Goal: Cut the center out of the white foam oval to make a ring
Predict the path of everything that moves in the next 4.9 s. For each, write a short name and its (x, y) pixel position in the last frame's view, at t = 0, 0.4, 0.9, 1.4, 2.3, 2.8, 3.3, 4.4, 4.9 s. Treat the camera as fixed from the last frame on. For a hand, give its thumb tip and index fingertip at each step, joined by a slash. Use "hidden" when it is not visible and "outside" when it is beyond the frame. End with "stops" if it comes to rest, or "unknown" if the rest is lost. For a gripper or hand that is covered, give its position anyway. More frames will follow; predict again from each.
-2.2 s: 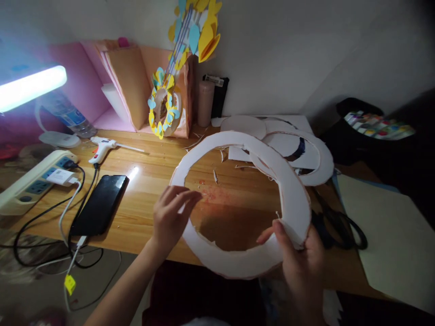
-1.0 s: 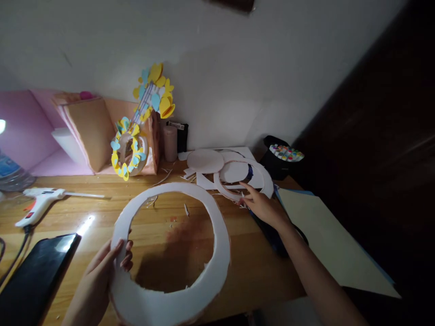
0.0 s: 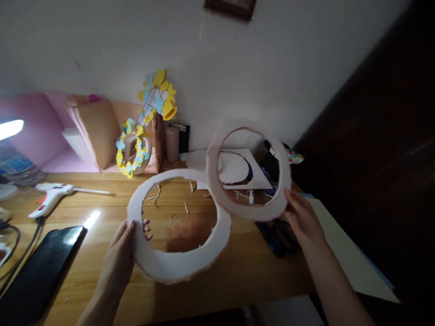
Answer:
wide white foam ring: (179, 225) (186, 219) (186, 214) (186, 214) (185, 210) (187, 211) (189, 210) (164, 251) (177, 287)
narrower white foam ring: (248, 172) (198, 214) (189, 215) (189, 213) (189, 209) (189, 209) (191, 210) hidden (186, 276)
left hand: (141, 221)/(142, 219) (144, 217)/(150, 213) (136, 219)/(156, 220) (148, 219)/(152, 214) (149, 216)/(151, 218) (149, 217)/(153, 215) (149, 218)/(155, 215) (124, 211)/(135, 220) (164, 211)/(171, 220)
right hand: (283, 193)/(282, 197) (237, 220)/(240, 223) (229, 218)/(235, 206) (228, 223)/(236, 205) (229, 223)/(236, 207) stops

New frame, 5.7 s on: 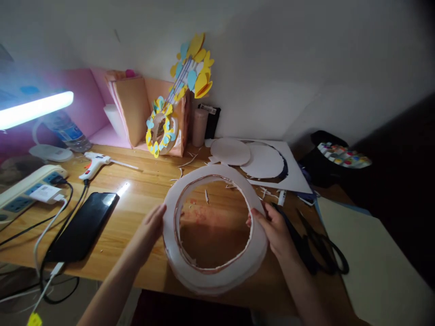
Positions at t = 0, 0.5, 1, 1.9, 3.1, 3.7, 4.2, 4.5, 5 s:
wide white foam ring: (215, 230) (206, 222) (207, 215) (211, 205) (208, 208) (210, 208) (210, 210) (211, 207) (213, 200)
narrower white foam ring: (215, 225) (207, 219) (209, 212) (214, 202) (212, 206) (213, 206) (213, 208) (214, 204) (216, 198)
left hand: (169, 199)/(176, 203) (173, 201)/(174, 199) (173, 193)/(175, 189) (176, 207)/(179, 203) (174, 206)/(178, 206) (174, 208)/(177, 206) (174, 206)/(177, 206) (173, 207)/(176, 205) (173, 211)/(179, 207)
right hand: (252, 208)/(251, 205) (244, 214)/(243, 207) (246, 214)/(248, 208) (251, 210)/(253, 203) (251, 211)/(253, 203) (251, 212)/(253, 203) (250, 210)/(251, 204) (254, 210)/(254, 204) (258, 209)/(257, 206)

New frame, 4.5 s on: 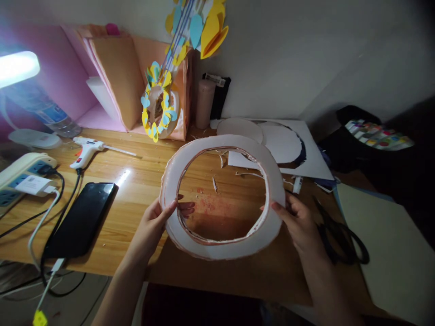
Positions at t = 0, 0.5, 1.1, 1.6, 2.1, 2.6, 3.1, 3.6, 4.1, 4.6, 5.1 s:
wide white foam ring: (221, 198) (222, 190) (219, 195) (219, 197) (221, 198) (224, 198) (223, 197) (219, 193) (226, 184) (225, 184) (220, 196)
narrower white foam ring: (224, 196) (226, 189) (223, 194) (222, 196) (224, 196) (227, 197) (226, 195) (223, 192) (230, 184) (228, 184) (223, 195)
left hand: (178, 201)/(181, 197) (178, 205)/(184, 198) (177, 203)/(183, 204) (176, 204)/(182, 204) (175, 204)/(183, 203) (179, 207)/(182, 206) (179, 208)/(181, 205) (177, 205)/(181, 205) (178, 213)/(181, 209) (178, 210)/(181, 208) (181, 204)/(183, 204)
right hand: (271, 201)/(268, 193) (275, 200)/(273, 196) (274, 201)/(270, 196) (273, 202)/(270, 195) (274, 203)/(271, 196) (274, 205)/(274, 196) (274, 205)/(273, 200) (274, 204)/(273, 200) (281, 207)/(282, 198) (278, 205)/(280, 198) (270, 203)/(270, 197)

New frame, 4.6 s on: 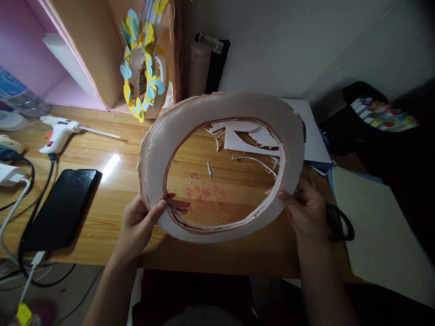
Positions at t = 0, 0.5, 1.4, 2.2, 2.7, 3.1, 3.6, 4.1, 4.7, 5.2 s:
wide white foam ring: (220, 168) (214, 182) (213, 189) (209, 189) (208, 190) (210, 189) (210, 188) (213, 190) stops
narrower white foam ring: (223, 168) (218, 181) (216, 186) (213, 187) (214, 186) stops
left hand: (167, 198)/(172, 195) (171, 191)/(174, 191) (167, 189)/(172, 193) (167, 190)/(171, 192) (171, 194)/(174, 202) (169, 189)/(174, 202) (164, 188)/(172, 197) (160, 189)/(173, 203) (164, 194)/(170, 200) (163, 191)/(173, 201)
right hand: (276, 190)/(278, 182) (267, 187)/(266, 182) (266, 189)/(263, 182) (267, 186)/(260, 185) (270, 185)/(261, 185) (270, 187)/(261, 184) (269, 189)/(263, 176) (266, 190)/(266, 174) (269, 189)/(265, 181) (269, 189)/(266, 178)

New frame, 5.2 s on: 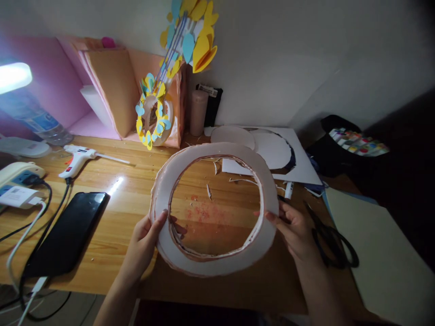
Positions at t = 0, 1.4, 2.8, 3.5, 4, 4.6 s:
wide white foam ring: (213, 211) (227, 185) (252, 173) (238, 173) (228, 177) (217, 196)
narrower white foam ring: (217, 208) (230, 185) (257, 175) (241, 175) (231, 178) (219, 194)
left hand: (167, 213)/(176, 223) (184, 227)/(186, 221) (183, 240)/(185, 234) (177, 239)/(179, 237) (176, 232)/(178, 229) (176, 222)/(178, 222)
right hand: (264, 212)/(261, 201) (274, 207)/(276, 202) (290, 221)/(295, 211) (285, 217)/(289, 207) (278, 214)/(282, 204) (265, 209)/(266, 205)

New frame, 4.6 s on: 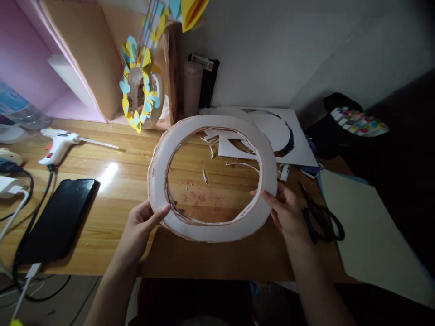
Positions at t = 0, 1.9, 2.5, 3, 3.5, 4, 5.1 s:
wide white foam ring: (212, 179) (189, 177) (214, 191) (211, 197) (209, 192) stops
narrower white foam ring: (214, 177) (253, 163) (218, 187) (216, 193) (213, 189) stops
left hand: (170, 206)/(172, 206) (150, 194)/(158, 197) (167, 206)/(179, 210) (172, 206)/(174, 197) (165, 198)/(172, 198) (162, 199)/(172, 201) (162, 198)/(168, 201)
right hand: (261, 190)/(261, 187) (289, 178)/(284, 176) (260, 181)/(262, 179) (261, 182)/(265, 178) (260, 183)/(263, 179) (265, 185)/(271, 180) (263, 189)/(264, 179)

